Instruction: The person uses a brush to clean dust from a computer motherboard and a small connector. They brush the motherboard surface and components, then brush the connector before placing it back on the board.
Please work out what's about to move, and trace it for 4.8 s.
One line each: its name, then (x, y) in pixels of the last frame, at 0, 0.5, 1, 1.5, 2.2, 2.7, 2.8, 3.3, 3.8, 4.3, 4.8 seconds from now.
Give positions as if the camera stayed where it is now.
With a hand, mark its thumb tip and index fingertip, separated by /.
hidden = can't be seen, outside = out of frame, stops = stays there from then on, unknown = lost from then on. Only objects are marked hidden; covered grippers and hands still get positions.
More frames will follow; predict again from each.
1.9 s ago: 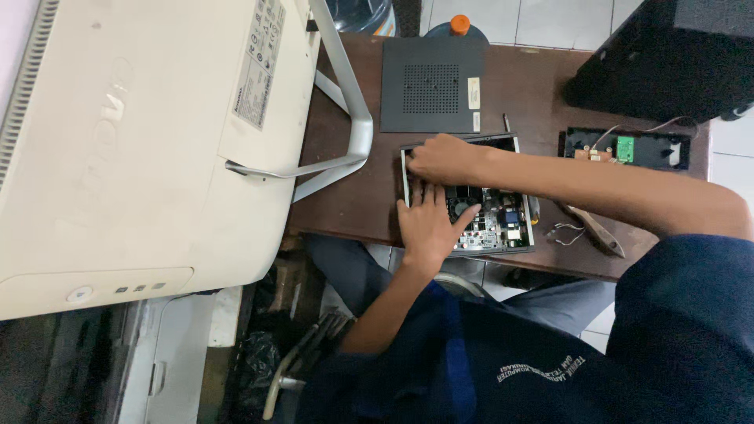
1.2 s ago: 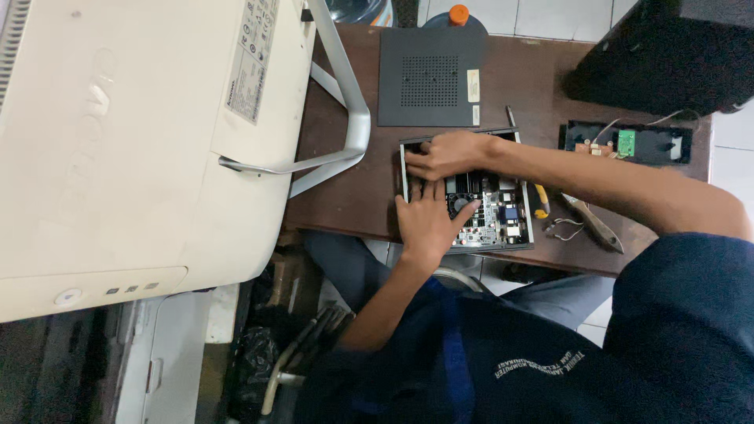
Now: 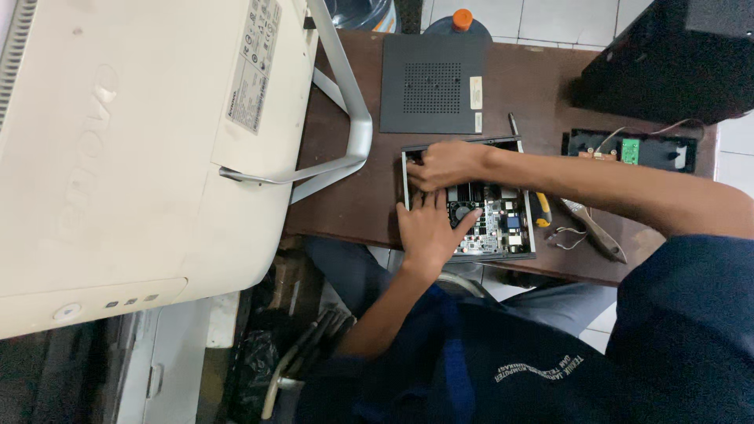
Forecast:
wooden-handled paintbrush: (588, 221) (588, 221) (588, 221) (588, 221) (588, 221) (571, 212) (573, 209) (571, 151) (557, 119) (569, 133) (554, 133)
multicolored power cable with white and black connectors: hidden hidden hidden (580, 211) (530, 198) (486, 166) (487, 163) (487, 150) (489, 161) (484, 161) (482, 159)
left hand: (476, 215)/(442, 191) (476, 214)/(441, 188) (485, 211)/(443, 170) (492, 207)/(469, 182) (553, 179)/(571, 163) (496, 143)/(512, 130) (497, 137)/(511, 127) (501, 120)/(508, 109) (495, 136)/(476, 137) (488, 131)/(496, 119) (488, 130)/(500, 117)
right hand: (424, 174)/(419, 175) (418, 174)/(417, 174) (432, 134)/(424, 135) (604, 175)/(601, 160) (550, 187)/(569, 164) (564, 213)/(578, 198) (566, 213)/(581, 196) (572, 163)/(569, 127) (591, 121)/(570, 97) (608, 135)/(590, 111) (599, 135)/(580, 113)

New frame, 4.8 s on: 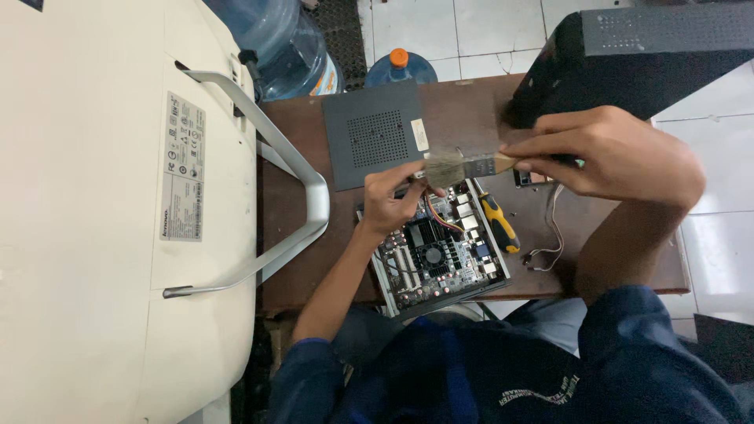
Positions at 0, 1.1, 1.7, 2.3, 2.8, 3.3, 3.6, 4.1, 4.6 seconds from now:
wooden-handled paintbrush: (495, 163) (524, 135) (501, 149) (496, 148) (495, 147) (486, 145) (482, 140) (483, 154) (476, 165)
multicolored power cable with white and black connectors: (429, 206) (433, 194) (423, 183) (424, 184) (408, 191) (401, 198) stops
left hand: (428, 177)/(435, 163) (432, 173)/(431, 153) (434, 172)/(435, 150) (427, 171)/(423, 148) (409, 155)/(411, 142) (411, 158)/(415, 141) (412, 161)/(414, 150) (414, 164)/(416, 158) (418, 174)/(416, 161)
right hand: (528, 169)/(505, 150) (554, 143)/(531, 123) (531, 155)/(510, 138) (531, 158)/(506, 137) (530, 154)/(506, 133) (523, 154)/(496, 134) (521, 152)/(497, 129) (521, 160)/(496, 143) (528, 169)/(494, 153)

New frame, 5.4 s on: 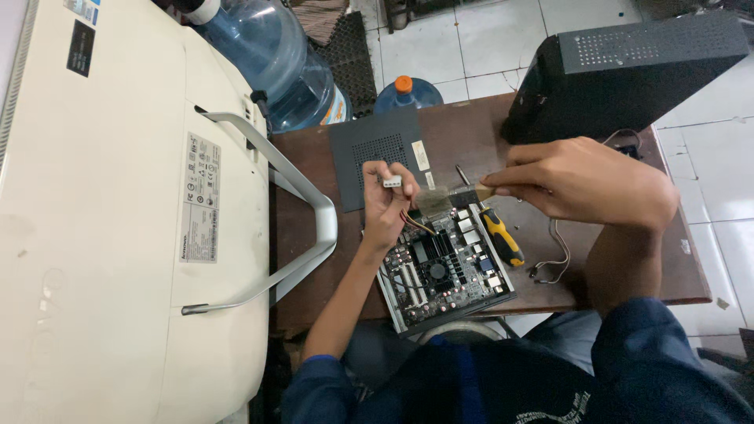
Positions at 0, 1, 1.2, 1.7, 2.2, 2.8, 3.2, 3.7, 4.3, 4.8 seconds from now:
wooden-handled paintbrush: (477, 193) (440, 172) (432, 197) (433, 212) (438, 223) (446, 244) (452, 234) (461, 168) (468, 181) (462, 174)
multicolored power cable with white and black connectors: (405, 217) (402, 213) (398, 211) (387, 204) (381, 205) (381, 205) (382, 206) (408, 208) (402, 211) (406, 216)
left hand: (400, 183)/(390, 182) (379, 170)/(379, 165) (372, 166)/(374, 160) (365, 166)/(369, 164) (362, 165)/(366, 159) (360, 165)/(366, 161) (363, 164)/(365, 159) (409, 186)/(415, 173) (403, 181)/(399, 180) (389, 181)/(388, 173)
right hand: (513, 194)/(485, 185) (483, 176)/(445, 166) (460, 198)/(446, 208) (461, 213)/(447, 224) (467, 225)/(456, 238) (476, 238)/(464, 246) (476, 230)/(469, 238) (496, 173)/(472, 160) (524, 182)/(483, 171) (516, 175)/(476, 164)

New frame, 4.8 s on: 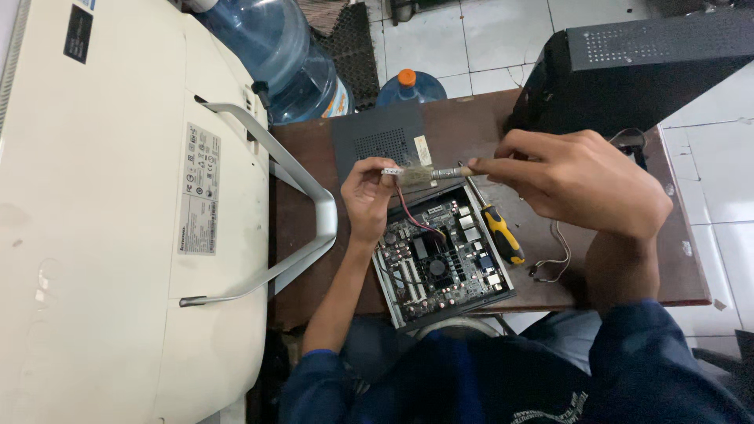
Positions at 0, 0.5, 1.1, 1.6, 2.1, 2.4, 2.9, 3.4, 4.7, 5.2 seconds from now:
wooden-handled paintbrush: (464, 171) (468, 173) (465, 172) (466, 171) (453, 178) (481, 167) (465, 164) stops
left hand: (391, 176)/(389, 168) (409, 179)/(404, 168) (413, 183)/(410, 173) (405, 181)/(401, 172) (418, 188)/(411, 177) (405, 178)/(407, 169) (419, 186)/(419, 181) (421, 186)/(418, 180) (414, 183)/(399, 155) (391, 171)/(389, 161)
right hand: (520, 173)/(479, 161) (521, 185)/(484, 165) (524, 185)/(483, 168) (526, 173)/(487, 165) (503, 181)/(465, 173) (533, 179)/(497, 162) (511, 164)/(473, 156) (516, 164)/(471, 163) (505, 179)/(463, 166) (490, 184)/(466, 166)

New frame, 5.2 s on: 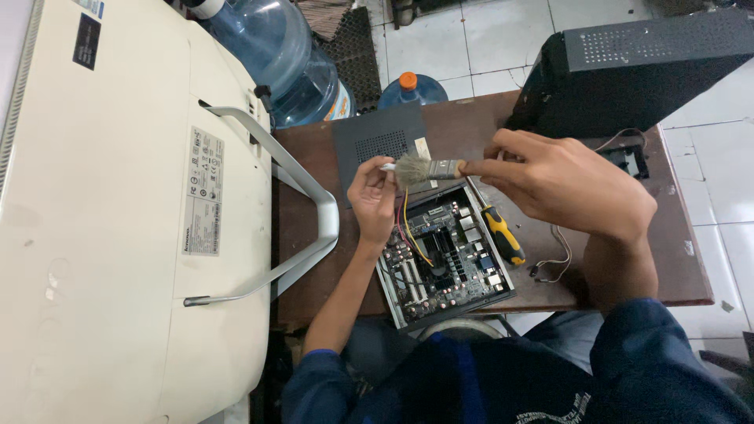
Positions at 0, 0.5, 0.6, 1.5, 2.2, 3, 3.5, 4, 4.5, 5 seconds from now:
wooden-handled paintbrush: (462, 168) (460, 180) (458, 174) (457, 190) (430, 214) (413, 180) (465, 168) (469, 160) (470, 165) (470, 175)
multicolored power cable with white and black connectors: (404, 217) (396, 210) (395, 215) (399, 196) (400, 180) (417, 192) (397, 192) (396, 189) (402, 194) (403, 199)
left hand: (392, 172)/(390, 162) (384, 173)/(386, 168) (383, 169)/(381, 166) (362, 165)/(361, 163) (354, 167)/(352, 169) (418, 182)/(413, 159) (392, 172)/(402, 165) (403, 181)/(399, 166) (407, 187)/(405, 175) (407, 186)/(411, 177)
right hand: (489, 184)/(465, 166) (486, 192)/(462, 177) (485, 187)/(463, 172) (479, 198)/(459, 183) (455, 216)/(460, 201) (430, 196)/(429, 170) (498, 181)/(473, 149) (501, 176)/(479, 140) (521, 175)/(483, 146) (526, 177)/(480, 156)

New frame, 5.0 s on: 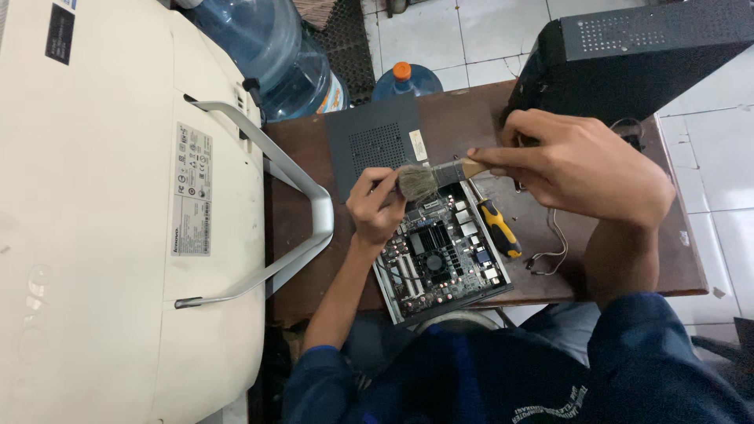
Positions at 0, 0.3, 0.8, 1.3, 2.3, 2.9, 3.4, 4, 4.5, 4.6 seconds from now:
wooden-handled paintbrush: (464, 168) (455, 180) (467, 172) (472, 170) (496, 115) (484, 154) (473, 170) stops
multicolored power cable with white and black connectors: (397, 193) (397, 196) (401, 193) (405, 193) (381, 172) (381, 183) (395, 195) (400, 205) (390, 210) (389, 210)
left hand: (401, 179)/(404, 170) (410, 183)/(409, 172) (409, 184)/(410, 172) (416, 185)/(415, 174) (387, 162)/(392, 151) (363, 151)/(374, 149) (412, 177)/(411, 172) (424, 174)/(425, 167) (429, 176)/(433, 170) (427, 172)/(432, 168)
right hand: (521, 169)/(474, 149) (495, 179)/(459, 164) (521, 170)/(474, 151) (528, 169)/(477, 149) (521, 123)/(515, 110) (491, 171)/(495, 151) (419, 234)/(421, 201) (405, 241)/(410, 226) (393, 240)/(390, 227) (390, 244)/(388, 230)

